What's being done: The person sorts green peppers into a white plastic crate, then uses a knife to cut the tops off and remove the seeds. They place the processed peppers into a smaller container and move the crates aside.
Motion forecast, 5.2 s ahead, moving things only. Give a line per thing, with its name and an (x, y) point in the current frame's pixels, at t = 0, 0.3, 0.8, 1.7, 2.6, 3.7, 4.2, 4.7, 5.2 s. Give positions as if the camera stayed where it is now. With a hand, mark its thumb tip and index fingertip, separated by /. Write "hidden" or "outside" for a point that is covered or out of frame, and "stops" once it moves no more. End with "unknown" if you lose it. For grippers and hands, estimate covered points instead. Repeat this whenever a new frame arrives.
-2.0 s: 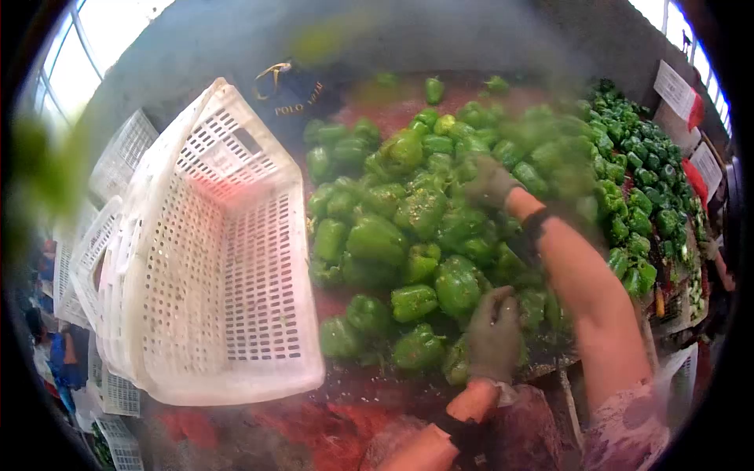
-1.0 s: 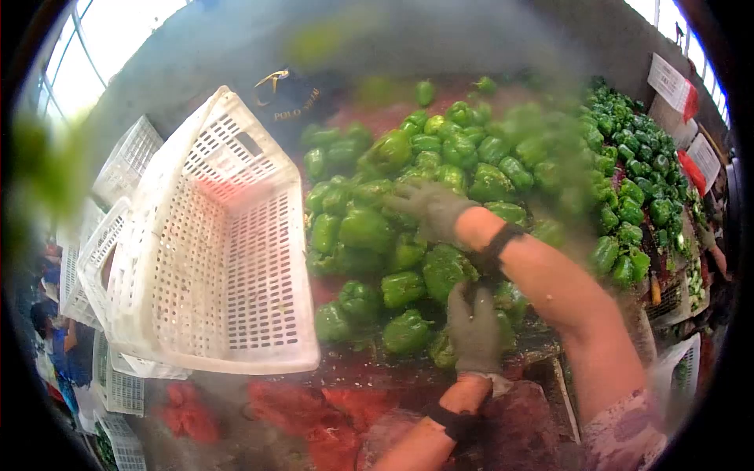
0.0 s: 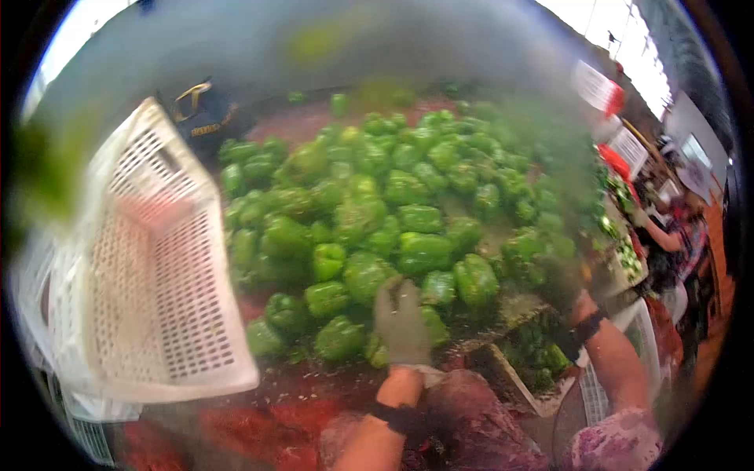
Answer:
large ribbed green pepper: (304, 165) (304, 165) (304, 165) (304, 165) (304, 165) (303, 160) (405, 207) (552, 336) hidden
left hand: (408, 285)/(401, 278) (418, 285)/(410, 278) (431, 287)/(422, 281) (438, 288)/(431, 281) (402, 274)/(398, 267) (389, 280)/(387, 273) (401, 286)/(401, 278) (413, 294)/(411, 286) (440, 305)/(433, 297)
right hand: (532, 284)/(527, 265) (546, 278)/(524, 257) (535, 295)/(519, 281) (488, 243)/(502, 224) (342, 191)/(340, 188) (316, 178)/(311, 175) (437, 191)/(427, 188) (564, 315)/(560, 306) (542, 261)/(551, 250)

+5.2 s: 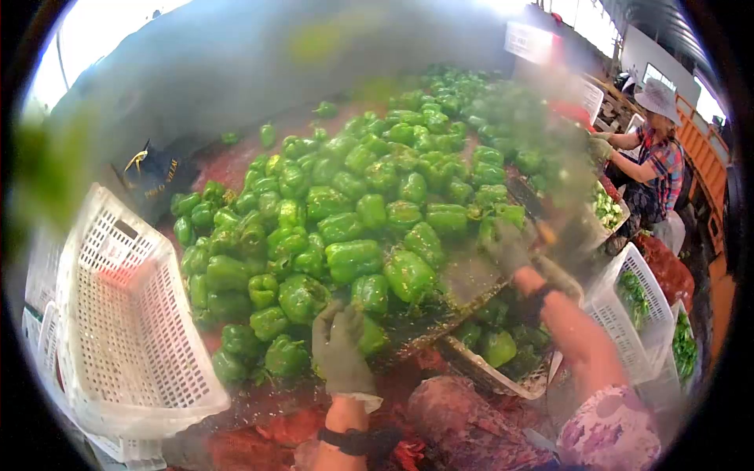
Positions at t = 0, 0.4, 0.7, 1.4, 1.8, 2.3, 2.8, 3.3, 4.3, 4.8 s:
left hand: (339, 313)/(337, 306) (356, 305)/(352, 298) (358, 300)/(355, 293) (365, 288)/(364, 283) (361, 287)/(360, 283) (360, 283)/(359, 280) (357, 287)/(358, 283) (359, 290)/(360, 287) (352, 297)/(355, 292) (345, 300)/(348, 294)
right hand: (482, 238)/(490, 223) (459, 224)/(467, 212) (466, 220)/(470, 214) (527, 323)/(526, 310) (500, 215)/(505, 204) (406, 167)/(400, 155) (415, 177)/(412, 170) (516, 267)/(508, 255) (392, 206)/(389, 203) (482, 294)/(473, 259)

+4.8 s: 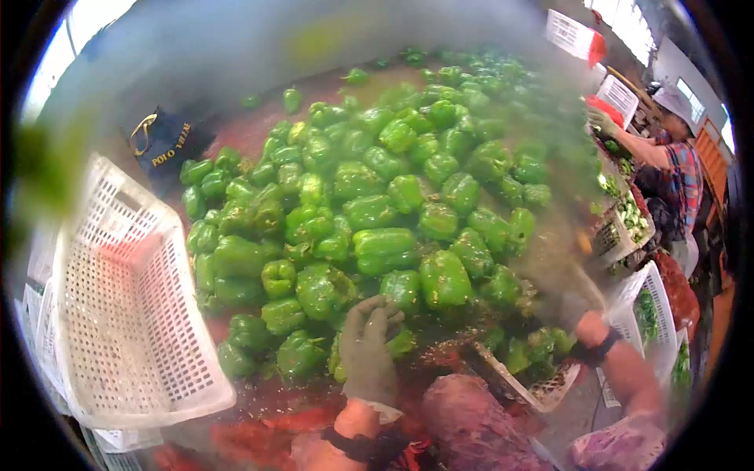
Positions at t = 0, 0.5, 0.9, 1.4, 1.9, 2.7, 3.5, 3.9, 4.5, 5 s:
round green pepper: (325, 291) (325, 291) (325, 291) (321, 291) (353, 292) stops
left hand: (380, 309)/(382, 299) (415, 324)/(415, 313) (433, 337)/(432, 320) (379, 327)/(381, 310) (382, 325)/(386, 309) (348, 321)/(352, 307) (370, 321)/(374, 310) (295, 324)/(284, 314) (252, 330)/(244, 319) (217, 335)/(212, 320)
right hand: (523, 306)/(519, 267) (501, 255)/(518, 219) (413, 303)/(400, 274) (321, 289)/(333, 284) (368, 284)/(371, 268) (319, 261)/(313, 253) (475, 311)/(472, 290) (251, 279)/(224, 264) (223, 274)/(212, 264) (234, 316)/(227, 305)

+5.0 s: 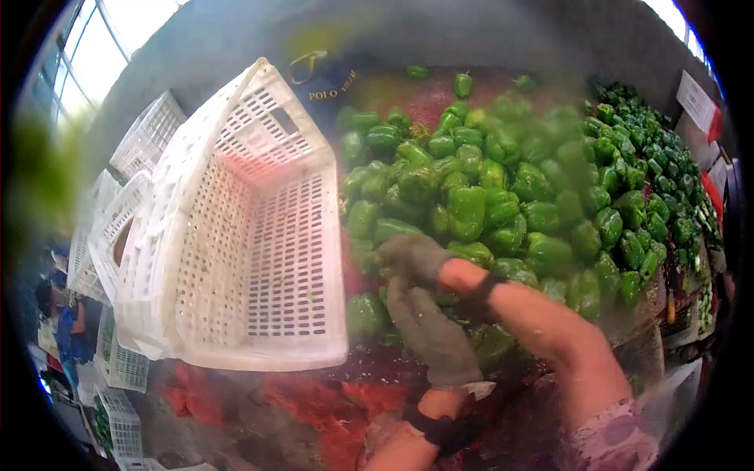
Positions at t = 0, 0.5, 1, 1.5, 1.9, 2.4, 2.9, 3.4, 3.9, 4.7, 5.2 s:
left hand: (419, 291)/(402, 273) (497, 289)/(485, 274) (545, 313)/(531, 297) (540, 311)/(529, 295) (535, 301)/(529, 291) (523, 300)/(517, 290) (518, 297)/(517, 287) (522, 304)/(517, 292) (516, 313)/(512, 305) (545, 313)/(541, 302) (551, 312)/(548, 302)
right hand: (390, 273)/(386, 260) (629, 325)/(639, 308) (626, 340)/(631, 322) (471, 219)/(467, 181) (469, 247)/(455, 228) (449, 200)/(444, 173) (482, 213)/(460, 191) (525, 301)/(517, 276) (595, 331)/(609, 303) (575, 342)/(575, 333) (615, 378)/(619, 366)

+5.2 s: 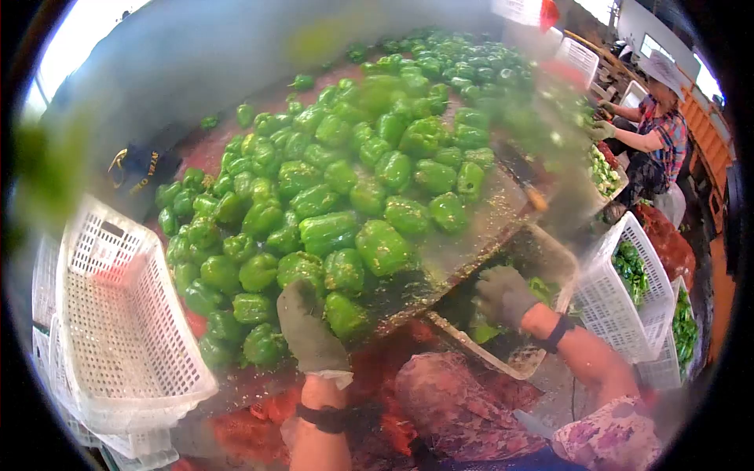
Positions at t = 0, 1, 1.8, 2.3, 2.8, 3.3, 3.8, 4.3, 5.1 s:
cleaver with orange handle: (521, 177) (521, 177) (518, 165) (543, 170) (506, 190) (472, 218) (437, 199) (461, 230) (387, 223)
left hand: (293, 292)/(299, 282) (324, 281)/(331, 274) (330, 282)/(336, 274) (327, 290)/(333, 281) (319, 300)/(328, 292) (313, 306)/(321, 300) (295, 312)/(306, 303) (305, 313)/(314, 302) (293, 313)/(302, 305)
right hand: (483, 303)/(481, 289) (463, 198)/(479, 170) (524, 191)/(525, 177) (543, 192)/(545, 170) (512, 215)/(505, 179) (488, 244)/(483, 206) (468, 238)/(463, 191) (480, 264)/(480, 217) (421, 270)/(406, 223)

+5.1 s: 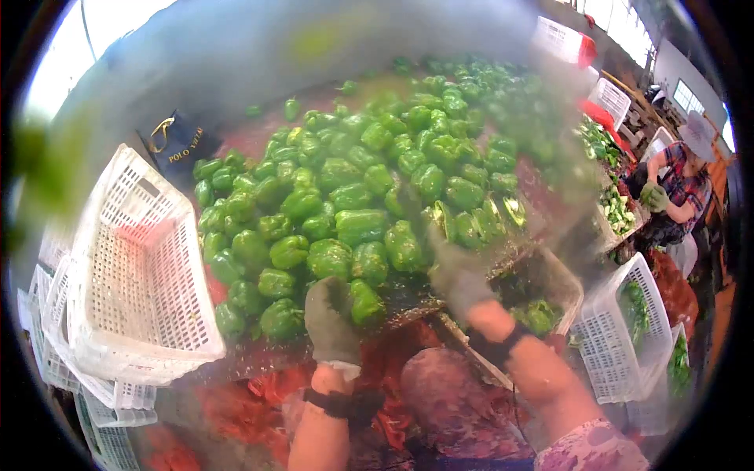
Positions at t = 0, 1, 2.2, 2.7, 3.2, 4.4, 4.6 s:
cleaver with orange handle: (419, 221) (401, 286) (396, 286) (411, 273) (414, 292) (376, 303) (376, 302)
small green pepper: (365, 303) (365, 303) (370, 304) (401, 288) (396, 293) hidden hidden
split green pepper: hidden hidden (325, 309) (325, 309) (325, 309) (358, 314) (359, 315)
left hand: (325, 285)/(333, 280) (304, 295)/(314, 286) (357, 308)/(347, 303) (390, 296)/(382, 292) (387, 303)/(376, 297) (343, 321)/(332, 318) (346, 324)/(335, 321)
right hand: (442, 268)/(436, 224) (446, 330)/(426, 297) (439, 326)/(420, 291) (442, 307)/(427, 272) (445, 332)/(430, 294) (418, 335)/(397, 299) (418, 335)/(398, 299)

